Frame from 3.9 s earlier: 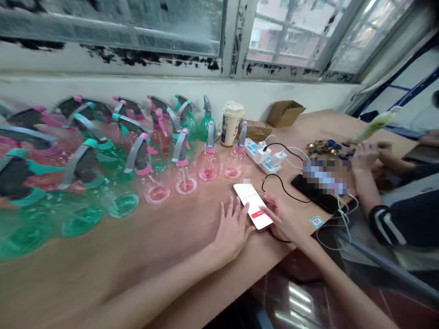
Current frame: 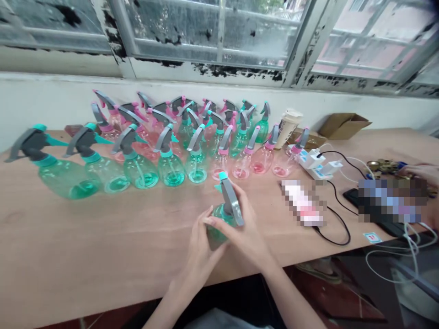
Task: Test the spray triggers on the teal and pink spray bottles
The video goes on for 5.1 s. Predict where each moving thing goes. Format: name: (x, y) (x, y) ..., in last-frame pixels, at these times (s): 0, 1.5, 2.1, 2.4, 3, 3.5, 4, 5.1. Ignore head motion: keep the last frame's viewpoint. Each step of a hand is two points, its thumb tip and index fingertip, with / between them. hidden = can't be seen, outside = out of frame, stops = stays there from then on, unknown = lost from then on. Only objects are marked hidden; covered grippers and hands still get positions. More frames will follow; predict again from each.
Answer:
teal spray bottle with grey head: (222, 219) (211, 212) (210, 212) (209, 213) (207, 213) (208, 213) (210, 213) (207, 222)
right hand: (209, 220)/(226, 185) (217, 204)/(209, 189) (214, 201)/(211, 186) (216, 202)/(211, 187) (213, 202)/(211, 185) (211, 201)/(210, 196) (212, 202)/(211, 183) (204, 206)/(209, 188)

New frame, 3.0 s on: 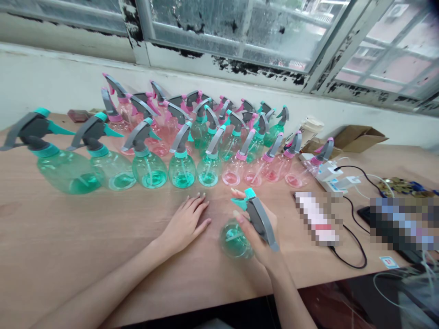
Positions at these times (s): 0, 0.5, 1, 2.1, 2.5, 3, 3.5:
teal spray bottle with grey head: (239, 232) (239, 232) (240, 232) (234, 237) (169, 271) (6, 282) outside
left hand: (211, 219)/(210, 205) (212, 219)/(210, 205) (212, 219)/(210, 205) (226, 257)/(223, 219) (186, 292)/(183, 241) (38, 291)/(2, 261) outside
right hand: (237, 215)/(236, 195) (235, 213)/(233, 208) (236, 215)/(236, 194) (227, 219)/(233, 198) (148, 254)/(171, 217) (68, 317)/(132, 229) (82, 247)/(94, 230)

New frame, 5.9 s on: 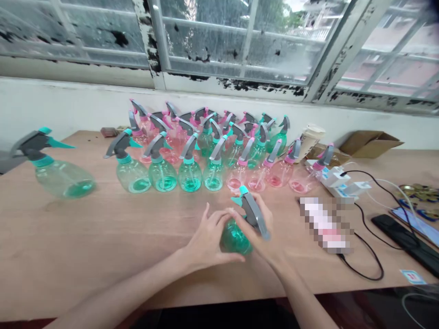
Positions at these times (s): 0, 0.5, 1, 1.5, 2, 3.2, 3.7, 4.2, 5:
teal spray bottle with grey head: (239, 232) (239, 229) (237, 227) (236, 229) (236, 228) (236, 229) (236, 230) (235, 229) (207, 245)
left hand: (243, 260)/(235, 213) (211, 225)/(210, 204) stops
right hand: (235, 213)/(239, 200) (233, 208)/(236, 202) (233, 209)/(234, 198) (231, 208)/(233, 205) (232, 211)/(231, 199) (233, 210)/(233, 194) (231, 210)/(232, 197) (232, 210)/(230, 197) (200, 222)/(214, 203)

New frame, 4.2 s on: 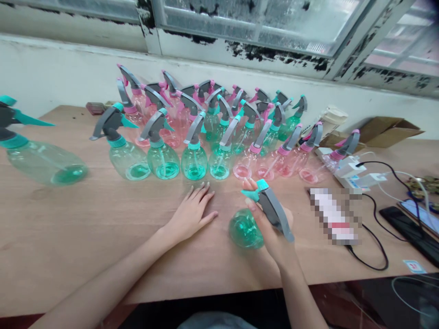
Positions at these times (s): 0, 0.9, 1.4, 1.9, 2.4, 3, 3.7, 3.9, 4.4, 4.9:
teal spray bottle with grey head: (249, 224) (220, 242) (116, 272) (70, 211) (81, 171) (86, 159) stops
pale teal spray bottle with grey head: (129, 157) (129, 157) (129, 157) (129, 157) (129, 157) (129, 157) (122, 201) (150, 227) (241, 237) (264, 226)
right hand: (248, 203)/(244, 188) (212, 218)/(227, 196) (51, 308)/(116, 211) (193, 241)/(201, 220) (225, 234)/(229, 227) (228, 233)/(229, 228) (214, 236)/(218, 227) (183, 256)/(203, 210) (232, 217)/(249, 194) (265, 209)/(256, 194)

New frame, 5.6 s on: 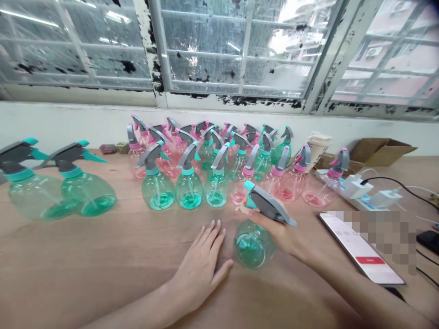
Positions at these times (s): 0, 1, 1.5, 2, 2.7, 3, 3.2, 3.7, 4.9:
pale teal spray bottle with grey head: (255, 238) (250, 235) (252, 236) (254, 238) (256, 239) (255, 238) (255, 238) (255, 240) (110, 277)
left hand: (231, 262)/(229, 232) (230, 263)/(228, 234) (230, 263)/(227, 235) (230, 263)/(228, 235) (230, 263)/(227, 236) (230, 263)/(228, 237) (231, 264)/(228, 237) (230, 263)/(229, 237) (116, 284)/(107, 255)
right hand: (244, 210)/(244, 214) (238, 211)/(233, 205) unknown

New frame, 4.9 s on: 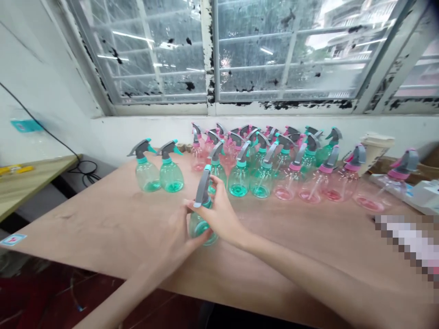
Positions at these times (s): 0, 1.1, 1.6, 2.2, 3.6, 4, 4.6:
pale teal spray bottle with grey head: (202, 219) (192, 182) (194, 175) stops
left hand: (207, 224)/(200, 206) (196, 185)/(185, 171) (204, 172)/(189, 170) (168, 172)/(163, 160) (152, 175)/(133, 167) (155, 173)/(134, 168) (148, 182)/(125, 172)
right hand: (186, 202)/(204, 173) (210, 207)/(215, 193) (208, 205)/(212, 199) (197, 194)/(202, 188) (190, 172)/(194, 167) (190, 172)/(202, 165) (209, 165)/(220, 164)

